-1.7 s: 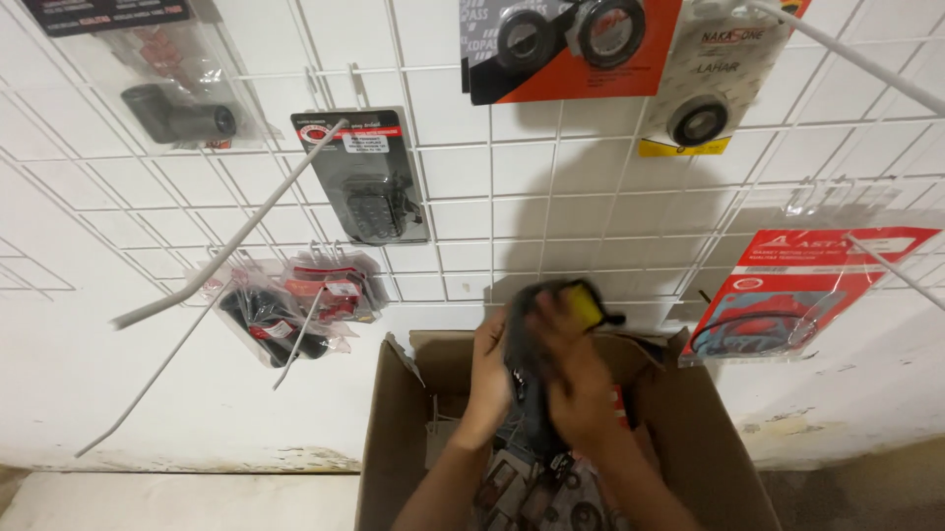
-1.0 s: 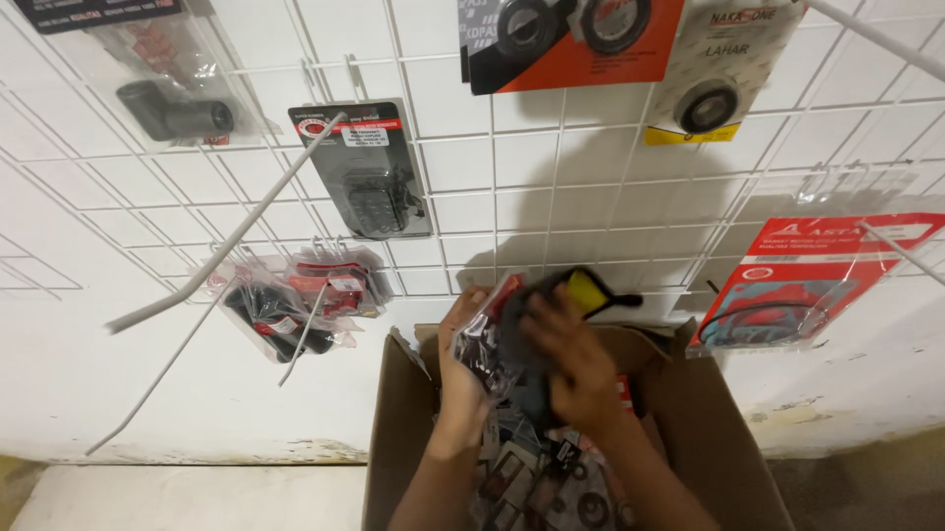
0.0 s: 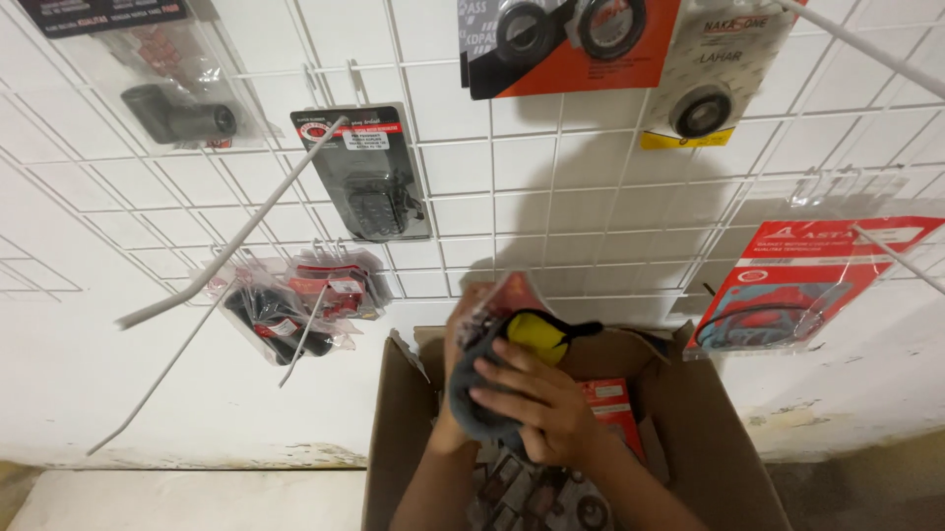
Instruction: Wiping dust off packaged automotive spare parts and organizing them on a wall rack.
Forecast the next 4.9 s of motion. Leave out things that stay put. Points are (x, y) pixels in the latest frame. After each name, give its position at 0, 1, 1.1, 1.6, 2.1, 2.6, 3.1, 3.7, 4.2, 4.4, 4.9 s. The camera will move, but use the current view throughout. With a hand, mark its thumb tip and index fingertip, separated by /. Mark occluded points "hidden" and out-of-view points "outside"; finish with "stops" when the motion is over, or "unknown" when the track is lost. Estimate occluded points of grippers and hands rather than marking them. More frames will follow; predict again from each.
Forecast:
gray and yellow cloth: (502, 372) (552, 354) (571, 345) (606, 348) (642, 351) (556, 326) (586, 328) (584, 326) (566, 333) (584, 322) (546, 329)
small red parts packet: (499, 307) (530, 355) (533, 360) (539, 332) (515, 324) (522, 321) (544, 346) (547, 357) (546, 355) (546, 354) (521, 324)
left hand: (522, 315)/(540, 307) (542, 339)/(555, 318) (537, 323)/(554, 324) (520, 343)/(518, 301) (503, 327)/(488, 267) (486, 314)/(556, 277) (520, 323)/(550, 291) (525, 327)/(565, 311) (533, 319)/(573, 302) (528, 318)/(567, 300) (506, 311)/(545, 307)
right hand: (512, 408)/(478, 390) (556, 373)/(534, 346) (582, 355)/(570, 301) (573, 363)/(591, 320) (661, 332)/(659, 306) (579, 395)/(540, 354) (590, 364)/(572, 318) (589, 371)/(571, 323) (573, 376)/(558, 326) (590, 358)/(572, 313) (561, 372)/(531, 349)

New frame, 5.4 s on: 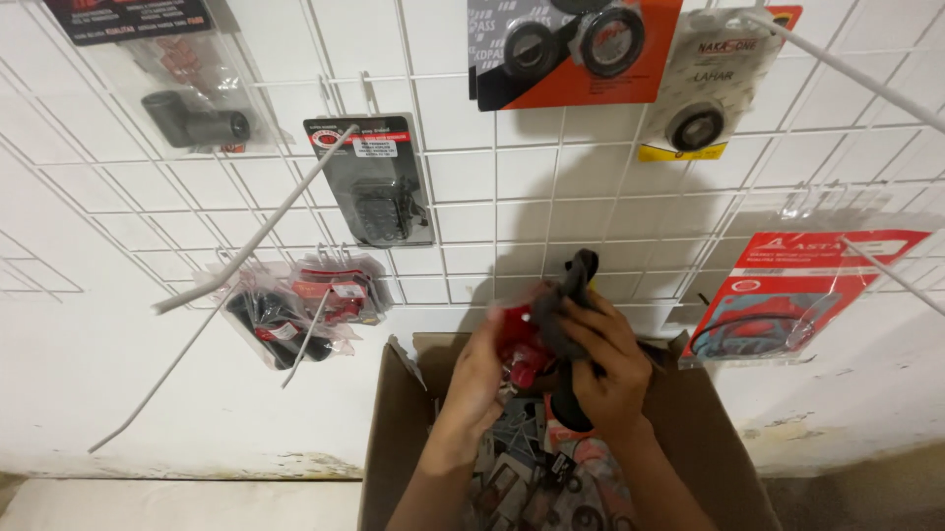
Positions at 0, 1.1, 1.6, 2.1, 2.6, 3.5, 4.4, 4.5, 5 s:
gray and yellow cloth: (564, 324) (520, 368) (514, 401) (541, 351) (549, 338) (523, 392) (572, 368) (578, 369) (578, 389)
small red parts packet: (521, 344) (468, 313) (462, 321) (508, 311) (519, 329) (495, 317) (536, 367) (541, 368) (519, 329)
left hand: (492, 312)/(525, 308) (414, 319)/(467, 287) (440, 352)/(422, 280) (497, 348)/(517, 276) (498, 315)/(541, 293) (457, 299)/(497, 262) (515, 323)/(544, 348) (524, 329)/(546, 352) (469, 312)/(505, 295)
right hand: (577, 356)/(559, 328) (529, 411)/(510, 384) (524, 417)/(506, 383) (552, 394)/(526, 360) (566, 376)/(545, 349) (547, 409)/(529, 383) (583, 384)/(571, 323) (590, 382)/(583, 328) (588, 374)/(593, 333)

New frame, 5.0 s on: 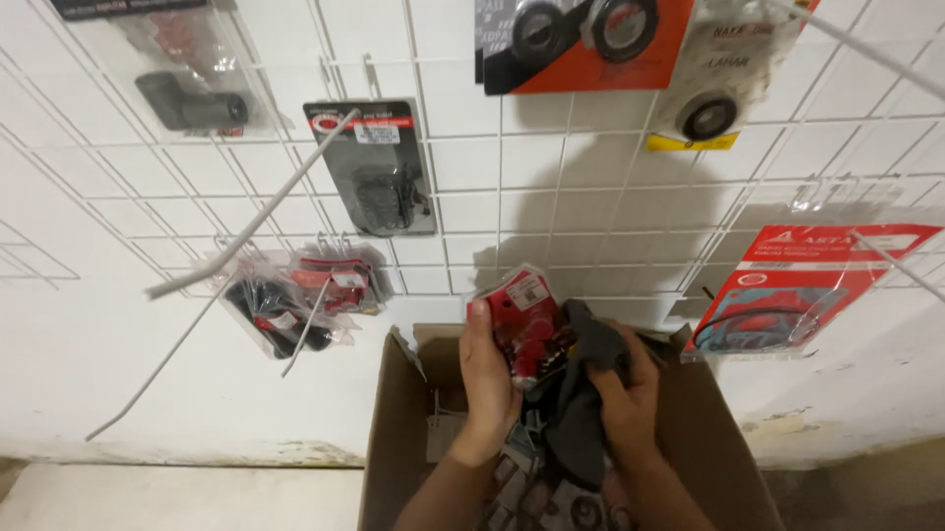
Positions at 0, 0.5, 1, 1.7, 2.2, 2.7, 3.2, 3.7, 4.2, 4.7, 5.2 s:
gray and yellow cloth: (583, 386) (594, 422) (532, 497) (532, 497) (532, 497) (532, 497) (532, 497) (532, 497) (573, 524) (588, 456) (620, 464)
small red parts packet: (524, 324) (510, 339) (468, 385) (310, 394) (318, 367) (336, 314) (349, 300) (340, 315) stops
left hand: (474, 307)/(510, 291) (507, 303)/(509, 297) (460, 392)/(461, 368) (283, 378)/(282, 369) (278, 344)/(287, 346) (303, 294)/(303, 294) (322, 281)/(303, 276) (337, 386)/(302, 377) (578, 426)/(590, 384) (564, 459)/(553, 453) (575, 469)/(570, 450)
right hand: (593, 371)/(599, 330) (574, 405)/(547, 376) (514, 445)/(500, 407) (333, 371)/(334, 352) (337, 347)/(339, 335) (364, 312)/(366, 292) (374, 303)/(381, 282) (497, 392)/(484, 368) (506, 525)/(493, 498) (580, 450)/(560, 399) (591, 459)/(573, 411)

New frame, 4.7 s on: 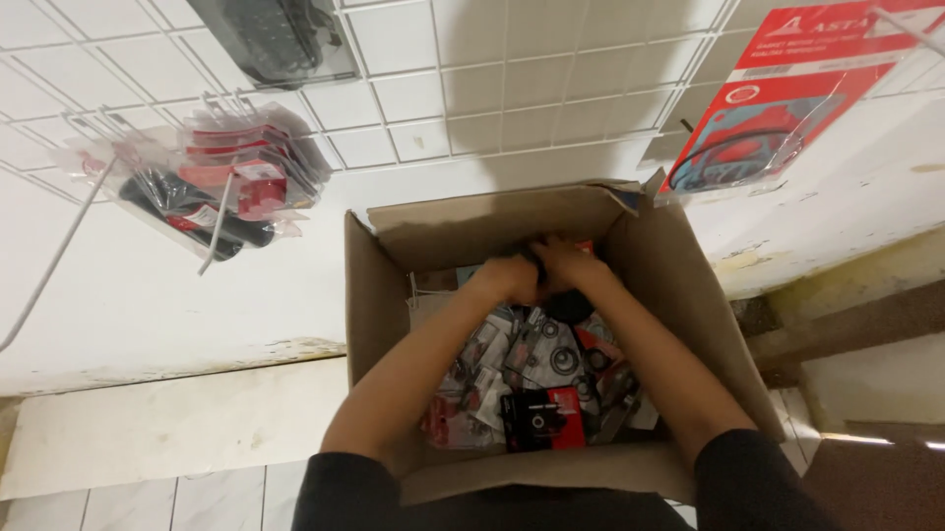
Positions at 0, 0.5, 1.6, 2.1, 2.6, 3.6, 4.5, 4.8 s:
gray and yellow cloth: (558, 292) (591, 292) (667, 46) (570, 87) (555, 119) (592, 78) (513, 172) (519, 158)
black, gray and orange oil seal pack: (549, 358) (556, 338) (499, 123) (509, 167) (552, 175) (521, 173) (521, 148) (515, 146)
left hand: (535, 299)/(523, 295) (546, 306)/(541, 290) (441, 84)/(474, 81) (485, 131)/(544, 112) (505, 170)/(551, 154) (477, 135)/(520, 80) (462, 139)/(500, 167) (469, 128)/(539, 90)
right hand: (550, 288)/(527, 243) (562, 293)/(541, 252) (632, 112)/(720, 20) (525, 172)/(558, 122) (549, 163)/(573, 110) (588, 139)/(585, 97) (513, 234)/(490, 215) (539, 199)/(525, 185)

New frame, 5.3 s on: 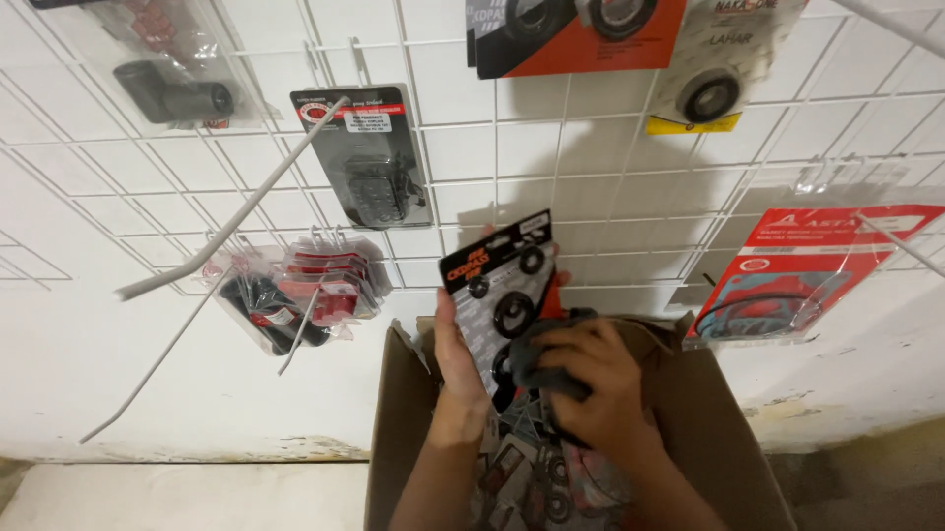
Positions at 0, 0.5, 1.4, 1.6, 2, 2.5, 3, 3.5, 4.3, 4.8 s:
gray and yellow cloth: (546, 366) (548, 370) (536, 408) (533, 418) (551, 399) (599, 383) (590, 380) (583, 374) (586, 363) (587, 353)
black, gray and orange oil seal pack: (506, 310) (522, 311) (516, 307) (513, 306) (517, 310) (533, 323) (531, 332) (555, 331) stops
left hand: (457, 289)/(502, 242) (466, 295)/(514, 253) (442, 312)/(485, 282) (440, 311)/(484, 278) (454, 322)/(530, 252) (465, 311)/(520, 281) (465, 333)/(545, 267) (514, 323)/(592, 287) (508, 314)/(560, 296) (495, 300)/(524, 280)
right hand: (545, 391)/(537, 370) (546, 389)/(540, 361) (535, 427)/(529, 407) (537, 433)/(529, 407) (559, 426)/(535, 385) (616, 405)/(587, 374) (595, 395)/(573, 358) (587, 395)/(569, 351) (599, 380)/(576, 335) (598, 375)/(572, 338)

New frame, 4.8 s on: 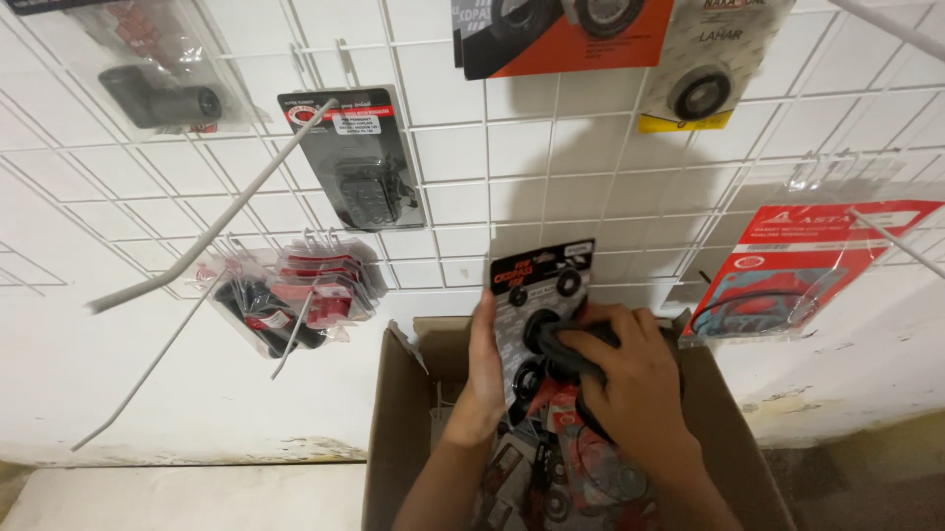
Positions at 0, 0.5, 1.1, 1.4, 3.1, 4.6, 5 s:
gray and yellow cloth: (576, 351) (607, 329) (590, 341) (620, 327) (607, 314) (588, 358) (570, 354)
black, gray and orange oil seal pack: (540, 323) (555, 339) (561, 341) (569, 344) (560, 348) (509, 324) (505, 324)
left hand: (482, 300)/(513, 279) (515, 309)/(549, 297) (524, 311)/(563, 294) (537, 372)/(539, 324) (523, 306)/(553, 301) (438, 307)/(485, 278) (439, 306)/(489, 268)
right hand: (588, 373)/(560, 336) (618, 348)/(598, 309) (598, 373)/(577, 334) (627, 344)/(624, 300) (596, 356)/(578, 336) (585, 372)/(572, 341) (573, 358)/(560, 328)

